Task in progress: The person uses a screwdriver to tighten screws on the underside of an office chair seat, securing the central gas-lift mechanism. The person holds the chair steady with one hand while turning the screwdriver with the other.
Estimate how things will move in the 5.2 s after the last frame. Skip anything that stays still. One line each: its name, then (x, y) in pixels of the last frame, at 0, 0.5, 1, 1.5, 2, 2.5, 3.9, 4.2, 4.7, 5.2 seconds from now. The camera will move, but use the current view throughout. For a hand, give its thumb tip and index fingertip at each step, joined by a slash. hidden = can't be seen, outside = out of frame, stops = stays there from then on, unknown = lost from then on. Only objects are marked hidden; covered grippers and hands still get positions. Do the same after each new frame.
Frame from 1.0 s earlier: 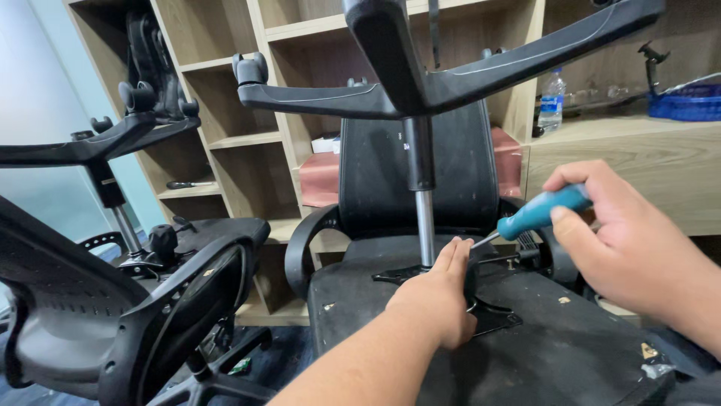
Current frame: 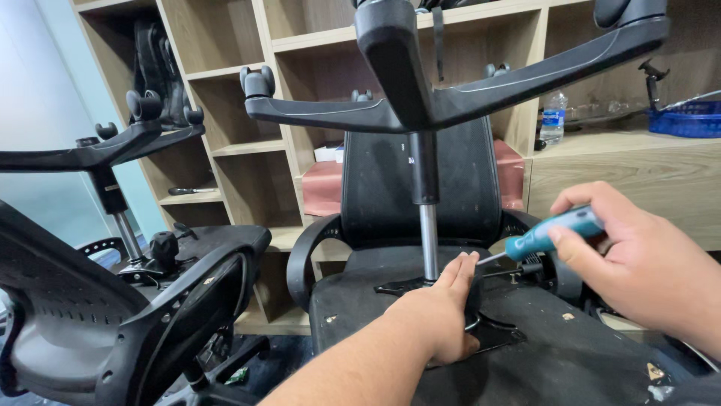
left hand: (471, 351)/(471, 252) (472, 348)/(469, 248) (468, 344)/(472, 254) (474, 344)/(468, 254) (472, 343)/(463, 253) (461, 336)/(465, 255) (469, 347)/(462, 258) stops
right hand: (551, 236)/(558, 215) (556, 233)/(558, 210) (575, 214)/(573, 214) (591, 223)/(578, 205) (589, 238)/(567, 205) (588, 244)/(569, 216) (564, 242)/(561, 218) (565, 245)/(581, 220) (566, 245)/(565, 233) (571, 244)/(564, 227)

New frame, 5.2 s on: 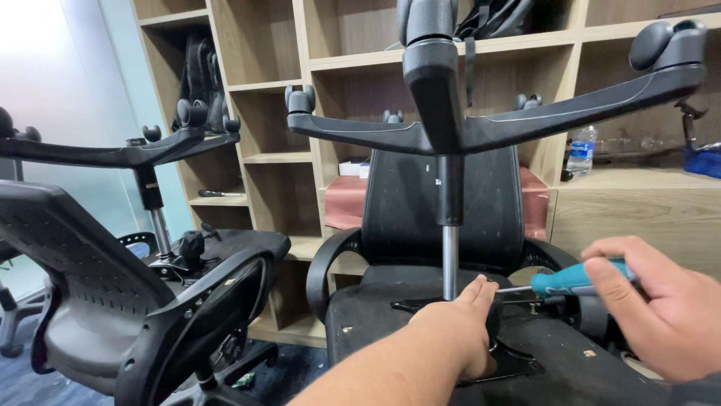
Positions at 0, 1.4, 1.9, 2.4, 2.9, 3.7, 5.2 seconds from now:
right hand: (598, 279)/(591, 261) (614, 265)/(601, 255) (613, 269)/(605, 261) (602, 273)/(598, 258) (598, 290)/(592, 251) (607, 272)/(595, 258) (603, 267)/(598, 244)

